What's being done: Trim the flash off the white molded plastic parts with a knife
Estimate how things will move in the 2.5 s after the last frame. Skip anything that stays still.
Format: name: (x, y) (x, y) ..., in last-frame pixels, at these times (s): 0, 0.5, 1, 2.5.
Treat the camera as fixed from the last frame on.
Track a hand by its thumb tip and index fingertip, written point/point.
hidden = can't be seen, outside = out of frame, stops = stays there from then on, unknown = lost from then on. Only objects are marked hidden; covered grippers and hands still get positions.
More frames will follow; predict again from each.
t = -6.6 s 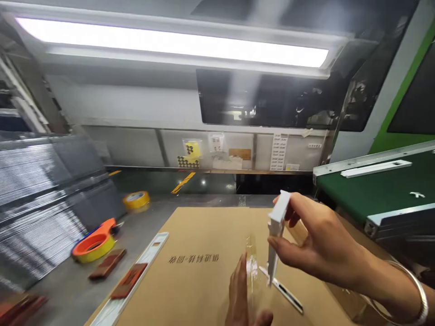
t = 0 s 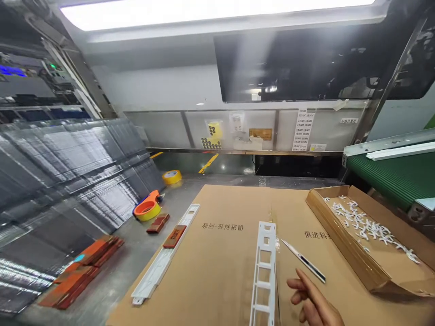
white slotted plastic part: hidden (256, 323) outside (260, 290)

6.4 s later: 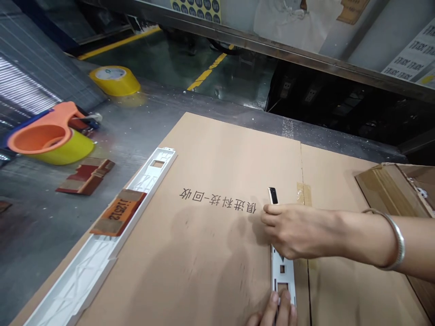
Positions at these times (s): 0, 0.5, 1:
slim utility knife: (275, 206) (303, 291) (312, 301)
right hand: (281, 240)/(291, 242) (301, 272)/(286, 257) (305, 281)/(297, 274)

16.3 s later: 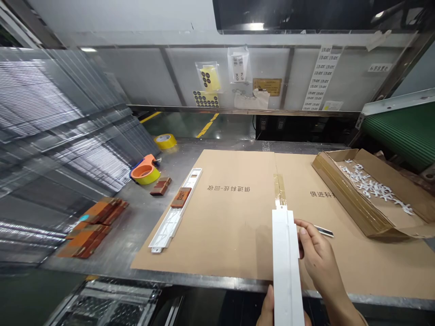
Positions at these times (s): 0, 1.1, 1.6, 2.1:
right hand: (300, 226)/(292, 220) (285, 261)/(287, 224) (317, 246)/(313, 234) outside/(270, 293)

